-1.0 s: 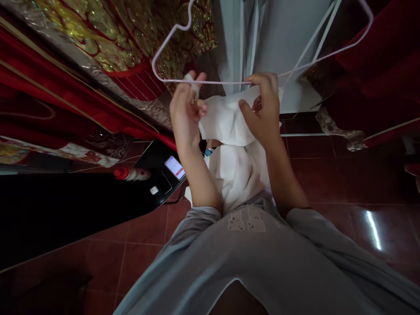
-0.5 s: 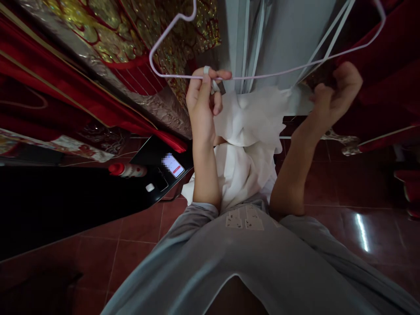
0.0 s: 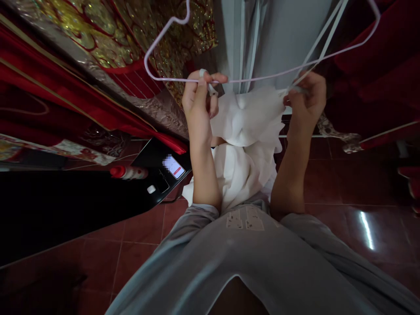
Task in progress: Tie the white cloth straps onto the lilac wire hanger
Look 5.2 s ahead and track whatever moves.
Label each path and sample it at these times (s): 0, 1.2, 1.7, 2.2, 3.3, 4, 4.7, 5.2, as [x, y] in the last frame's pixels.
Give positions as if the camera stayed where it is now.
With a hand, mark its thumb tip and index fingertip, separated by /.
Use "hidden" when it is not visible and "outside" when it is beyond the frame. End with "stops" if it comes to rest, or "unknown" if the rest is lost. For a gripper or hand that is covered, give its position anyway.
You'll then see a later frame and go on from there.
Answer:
lilac wire hanger: [256, 80] [262, 78] [262, 78] [263, 76] [266, 77] [267, 77] [264, 74] [259, 75]
left hand: [200, 77]/[211, 83] [200, 77]/[210, 84] [202, 76]/[210, 84] [206, 76]/[212, 82] [202, 55]/[189, 31] [167, 78]/[186, 84] [152, 62]/[179, 80] [155, 68]/[175, 80]

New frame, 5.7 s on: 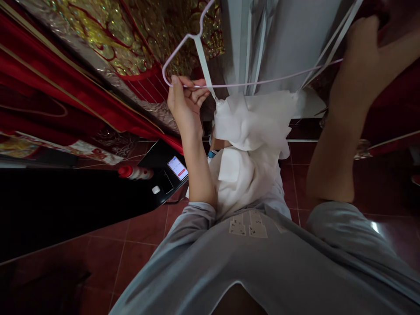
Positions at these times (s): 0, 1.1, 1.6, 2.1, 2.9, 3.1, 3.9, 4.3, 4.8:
lilac wire hanger: [266, 81] [256, 89] [257, 85] [260, 84] [261, 85] [263, 84] [270, 85] stops
white garment with thin straps: [248, 149] [241, 148] [239, 150] [247, 150] [253, 146] [251, 147] [244, 150] stops
left hand: [170, 77]/[187, 89] [160, 46]/[190, 23] [192, 93]/[200, 81] [218, 85]/[218, 86] [213, 80]/[217, 88] [215, 83]/[219, 89] [169, 99]/[168, 91] [195, 54]/[190, 39] [210, 61]/[207, 51]
right hand: [362, 28]/outside [249, 103]/[244, 90] [243, 105]/[239, 87] [317, 75]/[327, 44] unknown

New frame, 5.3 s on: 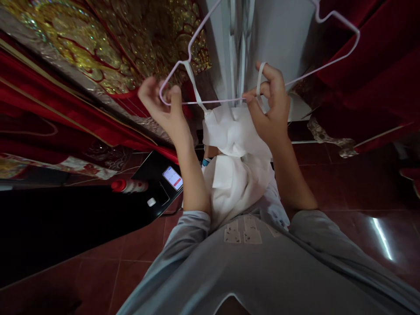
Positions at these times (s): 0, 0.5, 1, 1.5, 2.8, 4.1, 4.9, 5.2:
lilac wire hanger: [249, 97] [249, 91] [251, 93] [248, 92] [239, 95] [244, 93] [254, 94] [252, 94]
white garment with thin straps: [236, 157] [236, 156] [244, 153] [240, 153] [235, 155] [242, 152] [235, 154] [236, 156]
left hand: [174, 85]/[161, 79] [181, 91]/[193, 90] [179, 90]/[191, 91] [181, 91]/[194, 93] [185, 93]/[195, 95] [188, 88]/[192, 79] [158, 109]/[154, 97] [172, 78]/[158, 65]
right hand: [248, 98]/[256, 65] [298, 89]/[301, 66] [347, 34]/[351, 28] [302, 70]/[317, 21] [245, 114]/[243, 95] [381, 52]/[389, 34] [271, 95]/[284, 53] [264, 95]/[275, 61]

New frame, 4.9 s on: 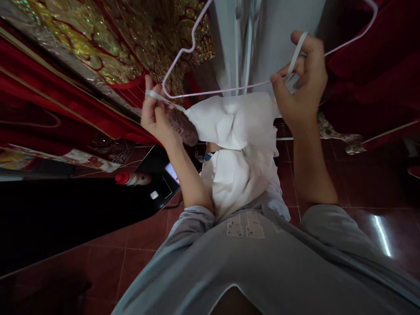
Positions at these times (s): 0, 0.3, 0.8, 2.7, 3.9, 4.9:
left hand: [159, 101]/[154, 88] [173, 67]/[159, 53] unknown
right hand: [277, 85]/[294, 38] [271, 85]/[284, 47] [269, 89]/[277, 51] unknown

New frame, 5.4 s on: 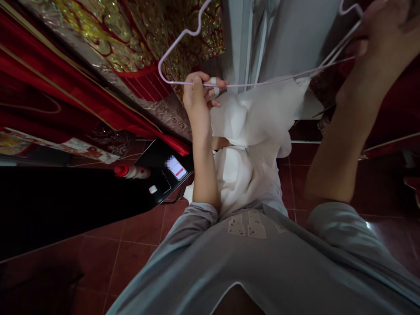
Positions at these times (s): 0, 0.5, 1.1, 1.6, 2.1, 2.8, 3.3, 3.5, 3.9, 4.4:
lilac wire hanger: [262, 83] [263, 84] [271, 82] [270, 84] [270, 84] [266, 80] [267, 80] [262, 79] [260, 86] [260, 86]
white garment with thin straps: [249, 145] [249, 147] [248, 149] [245, 150] [246, 151] [247, 148] [245, 149] stops
left hand: [193, 76]/[205, 82] [194, 77]/[205, 82] [170, 102]/[164, 89] [184, 49]/[176, 9] [138, 41]/[145, 28] [163, 59]/[173, 67] [165, 63]/[175, 70] [165, 63]/[175, 70] [188, 77]/[189, 71] [162, 34]/[180, 34]

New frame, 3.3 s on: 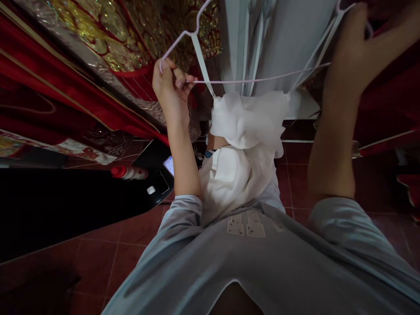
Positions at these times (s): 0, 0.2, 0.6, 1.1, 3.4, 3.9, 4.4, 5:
lilac wire hanger: [262, 80] [258, 79] [256, 86] [257, 86] [265, 80] [273, 82] [273, 83] [267, 78]
left hand: [161, 62]/[171, 70] [162, 63]/[172, 70] [184, 77]/[185, 70] [158, 33]/[176, 34] [196, 95]/[197, 78] [178, 71]/[152, 51] [187, 53]/[198, 23] [154, 67]/[162, 48]
right hand: [357, 15]/outside [265, 90]/[259, 76] [254, 95]/[244, 88] [255, 96]/[246, 88] [290, 78]/[312, 39] [294, 77]/[319, 35] [284, 82]/[306, 44] [357, 51]/[379, 23]

